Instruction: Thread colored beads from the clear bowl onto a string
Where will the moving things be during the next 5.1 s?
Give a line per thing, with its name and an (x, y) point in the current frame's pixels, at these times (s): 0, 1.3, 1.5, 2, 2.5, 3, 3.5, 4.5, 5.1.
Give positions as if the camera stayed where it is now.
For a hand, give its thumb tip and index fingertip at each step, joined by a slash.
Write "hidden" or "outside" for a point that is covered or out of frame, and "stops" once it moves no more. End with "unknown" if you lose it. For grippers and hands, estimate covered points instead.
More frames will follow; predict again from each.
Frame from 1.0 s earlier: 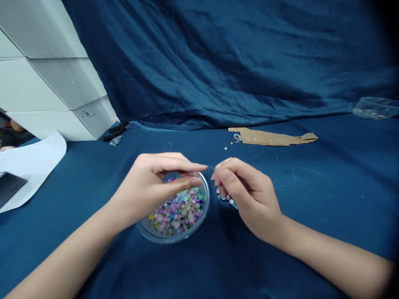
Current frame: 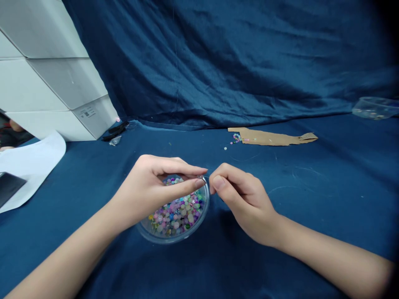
clear string with colored beads: hidden hidden hidden (228, 192) (227, 198) (219, 200) (224, 210) (216, 202) (217, 212)
left hand: (204, 187)/(209, 174) (203, 184)/(215, 176) (202, 185)/(216, 171) (199, 187)/(213, 172) (181, 188)/(183, 188) (186, 186)/(187, 189) (195, 182)/(196, 185) (190, 163)/(190, 180) (195, 190)/(198, 182)
right hand: (211, 179)/(216, 199) (204, 181)/(215, 201) (203, 181)/(213, 201) (206, 183)/(207, 199) (222, 159)/(223, 181) (213, 169)/(216, 190) (208, 182)/(215, 205) (212, 168)/(219, 191) (210, 183)/(213, 206)

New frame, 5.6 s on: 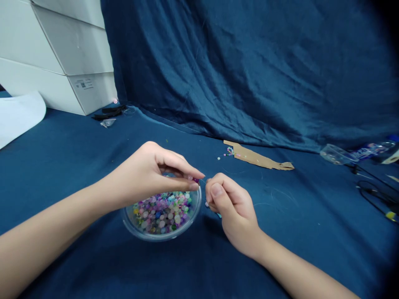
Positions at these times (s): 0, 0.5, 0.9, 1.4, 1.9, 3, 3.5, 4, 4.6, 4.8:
clear string with colored beads: (214, 211) (213, 208) (211, 208) (213, 206) (217, 194) (216, 203) (214, 207) (211, 205) stops
left hand: (200, 189)/(204, 180) (200, 188)/(205, 176) (199, 186)/(206, 181) (197, 186)/(211, 181) (200, 186)/(215, 180) (200, 183)/(216, 179) (198, 182)/(214, 181) (197, 184)/(213, 185) (196, 187)/(211, 190) (195, 186)/(209, 191)
right hand: (210, 185)/(206, 205) (208, 183)/(210, 205) (203, 181)/(208, 204) (204, 179)/(201, 192) (197, 189)/(194, 189) (213, 180)/(212, 191) (205, 186)/(204, 196) (203, 186)/(201, 196) stops

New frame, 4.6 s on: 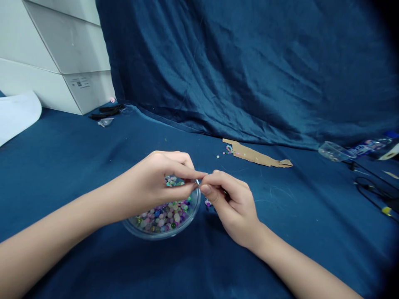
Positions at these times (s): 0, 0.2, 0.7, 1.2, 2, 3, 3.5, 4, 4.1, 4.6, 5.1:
clear string with colored beads: (209, 203) (209, 203) (209, 204) (208, 204) (208, 202) (221, 201) (217, 204) (218, 207) (218, 206) (214, 204) (224, 197)
olive translucent bead: hidden hidden hidden hidden hidden hidden (191, 175) (197, 184) stops
left hand: (194, 185)/(210, 189) (194, 185)/(208, 189) (192, 185)/(204, 178) (195, 180)/(197, 183) (195, 185)/(202, 183) (171, 186)/(171, 189) (190, 178)/(193, 179) (195, 189)/(198, 187) stops
right hand: (200, 186)/(200, 197) (200, 185)/(200, 195) (199, 186)/(200, 196) (196, 185)/(197, 194) (195, 183)/(194, 184) (223, 161)/(222, 180) (209, 173)/(207, 192) (212, 185)/(206, 202) (212, 186)/(208, 204) (209, 185)/(206, 202) (199, 189)/(206, 206)

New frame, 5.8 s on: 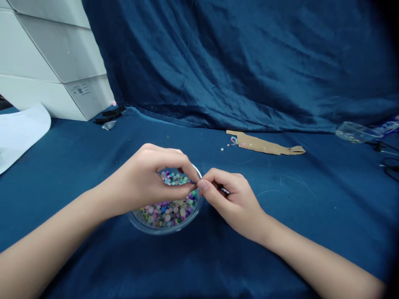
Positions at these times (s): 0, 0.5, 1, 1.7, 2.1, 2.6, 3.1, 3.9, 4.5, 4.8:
clear string with colored beads: (224, 191) (216, 201) (220, 197) (227, 192) (227, 192) (228, 192) (224, 191) (222, 193) (218, 195) (216, 199)
left hand: (195, 184)/(198, 187) (194, 184)/(203, 182) (199, 183)/(201, 178) (200, 182)/(203, 182) (197, 182)/(204, 180) (199, 181)/(207, 178) (195, 175)/(198, 178) (193, 173)/(194, 181) (201, 174)/(200, 182) (197, 171)/(200, 180)
right hand: (196, 184)/(201, 198) (204, 178)/(201, 192) (213, 174)/(211, 186) (203, 183)/(203, 192) (203, 181)/(204, 192) (202, 180)/(203, 191) (196, 179)/(199, 192) (196, 181)/(200, 192) (197, 176)/(200, 181) (195, 177)/(198, 181)

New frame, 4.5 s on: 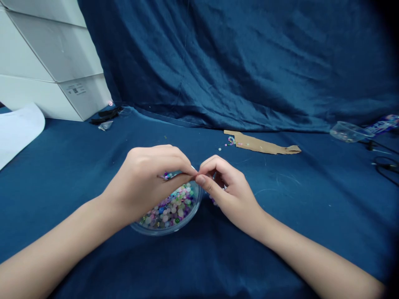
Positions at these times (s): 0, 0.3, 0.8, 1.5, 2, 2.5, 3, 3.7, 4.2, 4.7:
clear string with colored beads: (216, 194) (214, 198) (219, 202) (213, 197) (214, 197) (225, 192) (218, 191) (206, 208) (207, 215) (208, 222)
left hand: (198, 173)/(197, 182) (194, 170)/(197, 179) (200, 183)/(197, 183) (198, 188)/(205, 176) (200, 190)/(202, 177) (201, 183)/(204, 180) (200, 185)/(203, 173) (161, 187)/(164, 193) (158, 198)/(157, 200) (159, 193)/(158, 199)
right hand: (194, 176)/(197, 181) (193, 177)/(196, 180) (204, 175)/(206, 181) (208, 180)/(210, 182) (206, 181)/(208, 184) (201, 178)/(204, 183) (195, 191)/(194, 185) (249, 97)/(249, 129) unknown

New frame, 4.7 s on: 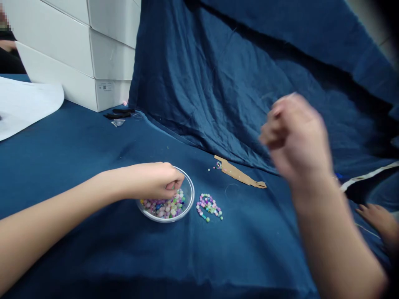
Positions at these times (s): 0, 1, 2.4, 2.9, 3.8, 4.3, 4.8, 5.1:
clear string with colored beads: (209, 207) (200, 200) (202, 200) (199, 201) stops
left hand: (168, 190)/(168, 194) (189, 189)/(196, 186) (194, 191)/(196, 186) (193, 192)/(193, 184) (194, 191)/(198, 183) (193, 194)/(196, 186) stops
right hand: (273, 114)/(260, 137) (209, 185)/(203, 191) (201, 184)/(199, 191) (201, 186)/(197, 188) (201, 186)/(198, 188) (201, 187)/(196, 189) (200, 188)/(196, 191) (196, 187)/(194, 193)

